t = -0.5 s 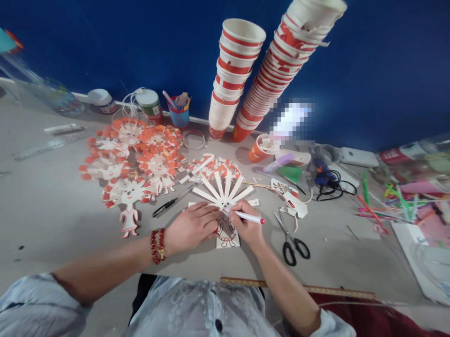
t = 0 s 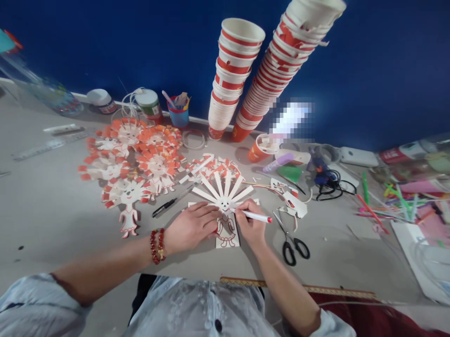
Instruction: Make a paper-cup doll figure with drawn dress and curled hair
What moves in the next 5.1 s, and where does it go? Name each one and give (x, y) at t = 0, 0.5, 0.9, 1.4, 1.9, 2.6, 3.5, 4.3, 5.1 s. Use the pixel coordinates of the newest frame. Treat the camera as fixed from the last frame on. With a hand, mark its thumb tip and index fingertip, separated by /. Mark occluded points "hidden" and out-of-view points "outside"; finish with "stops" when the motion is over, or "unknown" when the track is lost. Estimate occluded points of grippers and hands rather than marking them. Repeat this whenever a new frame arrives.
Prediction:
white marker with red ends: (255, 216) (253, 216) (254, 216) (260, 215) (273, 231) (276, 313) outside (249, 274) (173, 191)
red marker cap: hidden hidden hidden hidden (211, 221) (231, 302) hidden hidden hidden
left hand: (217, 233)/(216, 227) (218, 233)/(216, 228) (218, 233)/(216, 227) (218, 233)/(216, 228) (214, 225)/(216, 219) (239, 316)/(235, 308) outside (229, 286)/(220, 275) (182, 196)/(186, 193)
right hand: (238, 209)/(239, 215) (237, 210)/(238, 215) (238, 210)/(238, 215) (245, 209)/(244, 213) (257, 218)/(257, 218) (259, 305)/(255, 314) outside unknown

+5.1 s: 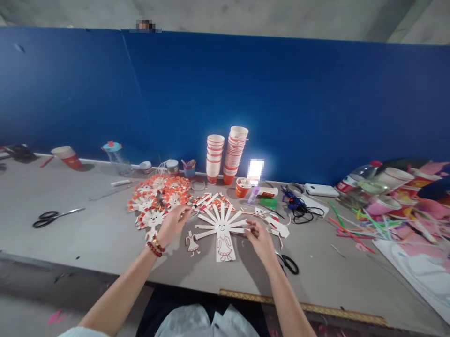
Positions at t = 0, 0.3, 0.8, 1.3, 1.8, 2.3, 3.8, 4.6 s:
white marker with red ends: (185, 213) (180, 223) (177, 210) (189, 205) (200, 202) (210, 198) stops
paper doll with fanned hair strips: (223, 227) (228, 232) (221, 235) (220, 236) (220, 236) (219, 236) (213, 243) (213, 246)
thin wooden stick: (248, 214) (248, 214) (248, 214) (248, 214) (248, 199) (248, 181) (224, 215) (224, 215)
left hand: (191, 211)/(193, 212) (186, 221)/(189, 221) (179, 210)/(182, 211) (191, 215)/(192, 216) (215, 201)/(212, 199) (230, 214)/(231, 211) (223, 215)/(223, 216) (222, 214)/(222, 218)
right hand: (245, 229)/(245, 223) (253, 227)/(252, 219) (236, 217)/(235, 211) (272, 221)/(269, 220) (239, 210)/(239, 213) (251, 191)/(249, 189) (229, 217)/(223, 213) (230, 218)/(222, 217)

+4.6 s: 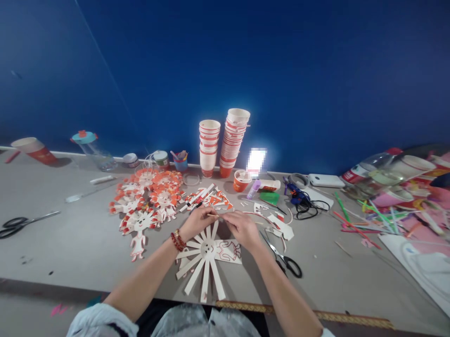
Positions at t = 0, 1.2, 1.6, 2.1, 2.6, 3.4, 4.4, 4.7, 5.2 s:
thin wooden stick: (220, 215) (221, 214) (220, 216) (218, 218) (220, 219) (220, 222) (219, 224) stops
left hand: (218, 216)/(218, 220) (217, 212)/(216, 219) (217, 215)/(216, 221) (217, 217)/(218, 221) (218, 219)/(218, 223) (216, 223)/(217, 224) (215, 226)/(217, 227) stops
right hand: (227, 219)/(218, 218) (225, 222)/(218, 218) (225, 222)/(218, 220) (222, 220)/(221, 223) (223, 221)/(222, 224) (223, 226)/(223, 229) (221, 228)/(220, 229) stops

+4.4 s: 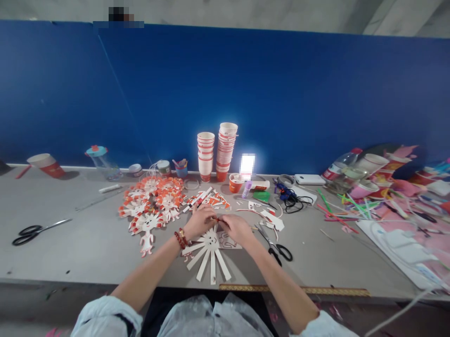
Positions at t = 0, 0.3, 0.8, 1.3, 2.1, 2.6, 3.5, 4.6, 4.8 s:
paper doll with fanned hair strips: (212, 242) (212, 241) (213, 239) (212, 239) (212, 238) (213, 237) (214, 229) (215, 238) (215, 237)
thin wooden stick: (219, 219) (218, 220) (218, 222) (218, 223) (218, 226) (219, 226) (234, 218) (221, 208) (221, 208)
left hand: (216, 221)/(217, 222) (215, 221)/(217, 223) (214, 223)/(217, 223) (215, 224)/(217, 226) (212, 226)/(216, 227) (212, 226)/(216, 228) (209, 217)/(212, 209) (217, 210)/(222, 197) (219, 210)/(220, 210)
right hand: (220, 222)/(220, 224) (220, 223)/(221, 226) (221, 225)/(220, 226) (221, 227)/(219, 226) (222, 228)/(219, 228) (223, 229)/(220, 230) (243, 218)/(238, 220) (225, 211)/(221, 212) (224, 211)/(221, 213)

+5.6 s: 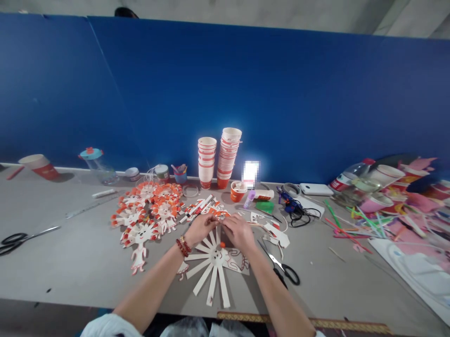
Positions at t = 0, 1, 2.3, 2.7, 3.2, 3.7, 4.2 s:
thin wooden stick: (220, 222) (220, 224) (221, 229) stops
left hand: (218, 222)/(218, 225) (219, 226)/(219, 228) (221, 228)/(219, 230) (219, 228)/(218, 232) (219, 230)/(218, 233) stops
right hand: (224, 224)/(219, 226) (223, 226)/(222, 229) (224, 229)/(223, 232) (224, 231)/(223, 233) (225, 232)/(223, 235) stops

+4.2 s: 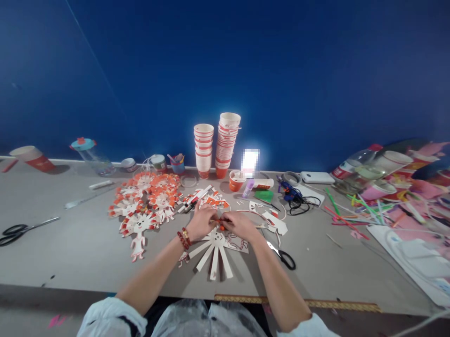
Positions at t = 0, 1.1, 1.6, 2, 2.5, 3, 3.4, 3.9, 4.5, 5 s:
paper doll with fanned hair strips: (218, 238) (219, 239) (220, 235) (220, 232) (222, 239) (214, 246) stops
thin wooden stick: (219, 221) (220, 224) (221, 219) (233, 219) (223, 216) (219, 212) stops
left hand: (219, 221)/(217, 223) (217, 222)/(218, 225) (220, 222)/(220, 220) (210, 208)/(211, 207) (212, 210)/(216, 209) (215, 215)/(220, 213) (216, 215)/(220, 214) (215, 214)/(218, 215) (215, 208)/(214, 217) (216, 212)/(215, 217)
right hand: (224, 222)/(223, 225) (226, 223)/(225, 227) (225, 221)/(223, 223) (239, 220)/(234, 219) (226, 218)/(222, 218) (224, 215)/(221, 215) (223, 214)/(220, 214) (223, 216)/(218, 215) stops

